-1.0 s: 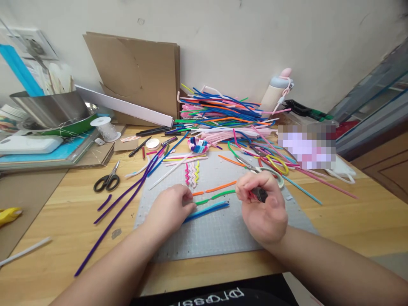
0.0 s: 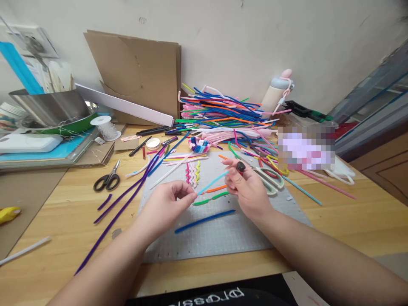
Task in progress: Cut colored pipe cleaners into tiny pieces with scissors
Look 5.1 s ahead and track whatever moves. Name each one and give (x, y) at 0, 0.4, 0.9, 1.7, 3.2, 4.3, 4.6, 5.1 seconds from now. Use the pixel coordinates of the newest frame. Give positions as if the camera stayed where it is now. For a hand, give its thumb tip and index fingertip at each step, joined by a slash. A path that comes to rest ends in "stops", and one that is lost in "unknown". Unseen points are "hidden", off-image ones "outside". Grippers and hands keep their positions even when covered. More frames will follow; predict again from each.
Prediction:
light blue pipe cleaner: (214, 182) (214, 179) (248, 228) (220, 160) (227, 165) (222, 161) (224, 177) (224, 201)
red and black lighter: (239, 171) (237, 173) (223, 183) (215, 187) (218, 186) (215, 192) (212, 250) (215, 261)
left hand: (198, 195)/(194, 201) (202, 195)/(196, 198) (209, 195)/(206, 190) (194, 180)/(189, 184) (200, 186)/(196, 194) (196, 183)/(194, 188) (201, 189)/(196, 193) (200, 212)/(201, 209)
right hand: (229, 168)/(227, 165) (222, 172)/(223, 172) (212, 189)/(207, 184) (215, 177)/(211, 188) (215, 183)/(220, 188) (207, 201)/(216, 199) (214, 261)/(214, 255) (221, 267)/(223, 263)

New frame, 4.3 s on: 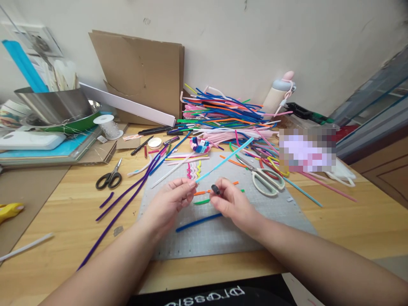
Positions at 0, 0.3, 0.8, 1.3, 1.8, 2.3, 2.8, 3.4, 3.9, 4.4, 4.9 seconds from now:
light blue pipe cleaner: (224, 161) (226, 177) (226, 201) (211, 208) stops
dark blue pipe cleaner: (204, 219) (204, 219) (204, 219) (215, 210) (219, 184) (240, 216) (246, 203) (232, 172) (238, 177) (223, 162) (225, 164)
red and black lighter: (217, 191) (213, 248) (216, 259) (315, 207) (236, 183) (230, 194) (232, 185) (229, 186) (240, 184) (225, 186) (217, 184)
left hand: (198, 182)/(195, 187) (203, 188)/(197, 192) (201, 212)/(202, 209) (189, 220)/(190, 227) (210, 201)/(203, 207) (196, 186)/(197, 180) (200, 191)/(199, 190) (200, 185)/(196, 190) (205, 192)/(202, 192) (197, 183)/(193, 186) (198, 184)/(195, 187)
right hand: (208, 200)/(217, 199) (215, 259)/(215, 253) (221, 266)/(224, 261) (309, 225)/(296, 220) (216, 184)/(212, 182) (222, 205)/(237, 223) (228, 197)/(244, 209) (214, 187)/(213, 185) (219, 181)/(221, 184) (226, 174)/(221, 184) (216, 181)/(221, 186)

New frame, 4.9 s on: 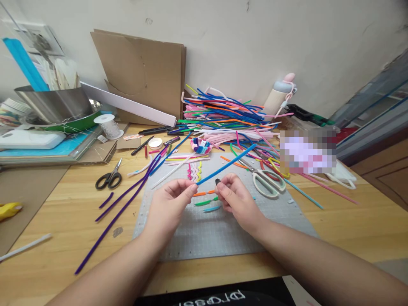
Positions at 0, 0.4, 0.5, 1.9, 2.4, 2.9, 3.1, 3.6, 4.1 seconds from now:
dark blue pipe cleaner: (227, 165) (229, 168) (229, 168) (226, 165) (229, 181) (231, 211) stops
red and black lighter: (219, 185) (222, 184) (222, 184) (218, 188) (303, 275) (359, 256) (348, 235) (230, 171) (219, 169)
left hand: (200, 185)/(196, 188) (202, 187)/(197, 189) (202, 187)/(197, 189) (199, 185)/(197, 191) (203, 190)/(200, 197) (206, 222)/(209, 226) (205, 228)/(205, 226) (181, 195)/(183, 199) (182, 190)/(183, 193)
right hand: (217, 182)/(222, 187) (219, 182)/(225, 185) (219, 182)/(225, 185) (211, 193)/(219, 190) (286, 261)/(263, 228) (331, 229)/(285, 207) (370, 253)/(301, 227) (228, 175)/(222, 170) (241, 155)/(235, 146)

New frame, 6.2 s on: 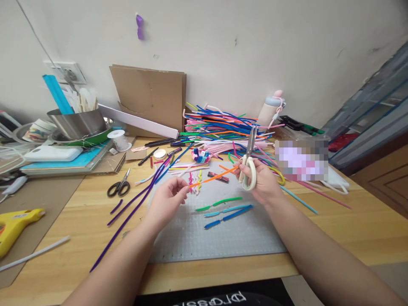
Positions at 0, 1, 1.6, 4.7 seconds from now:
orange pipe cleaner: (214, 178) (182, 183) (189, 192) (189, 209)
white-handled scissors: (249, 160) (224, 195) (231, 180) hidden
left hand: (190, 187)/(188, 190) (191, 184)/(192, 182) (195, 188)/(188, 186) (198, 201)/(196, 202)
right hand: (238, 165)/(241, 162) (218, 211)/(213, 192) (227, 186)/(222, 185) unknown

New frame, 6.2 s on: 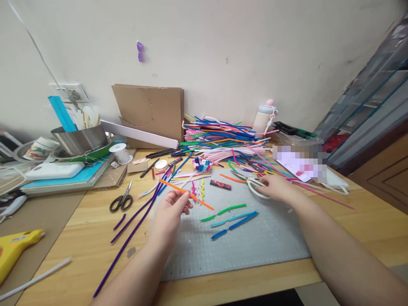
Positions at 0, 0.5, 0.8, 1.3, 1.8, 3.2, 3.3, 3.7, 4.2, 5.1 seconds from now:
orange pipe cleaner: (186, 193) (189, 189) (184, 186) (195, 200) (201, 191) (175, 181) stops
white-handled scissors: (253, 183) (256, 159) (223, 199) (218, 202) (220, 201) (222, 220) (222, 219) stops
left hand: (193, 191)/(189, 196) (195, 188)/(193, 190) (190, 185)/(189, 186) (198, 198)/(197, 200) (214, 210)/(211, 215) (200, 203)/(199, 205) stops
right hand: (255, 187)/(260, 189) (262, 170)/(247, 167) (218, 210)/(223, 203) (213, 221)/(214, 211) (212, 216)/(213, 209) (220, 230)/(235, 230) (222, 228)/(235, 230) (224, 227)/(236, 228) (221, 228)/(235, 228) (222, 225)/(236, 227)

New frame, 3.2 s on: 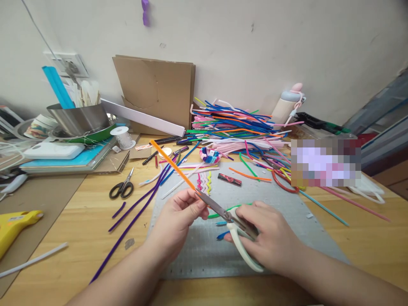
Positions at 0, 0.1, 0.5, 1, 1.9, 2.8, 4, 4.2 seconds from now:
white-handled scissors: (231, 220) (231, 219) (232, 219) (232, 218) (232, 217) (232, 214) (233, 212) (234, 211)
right hand: (229, 232)/(246, 234) (230, 230)/(247, 234) (233, 229)/(247, 233) (229, 230)/(247, 232) (232, 227)/(248, 231) (234, 223)/(246, 226) (233, 220)/(248, 226) (233, 219)/(247, 223)

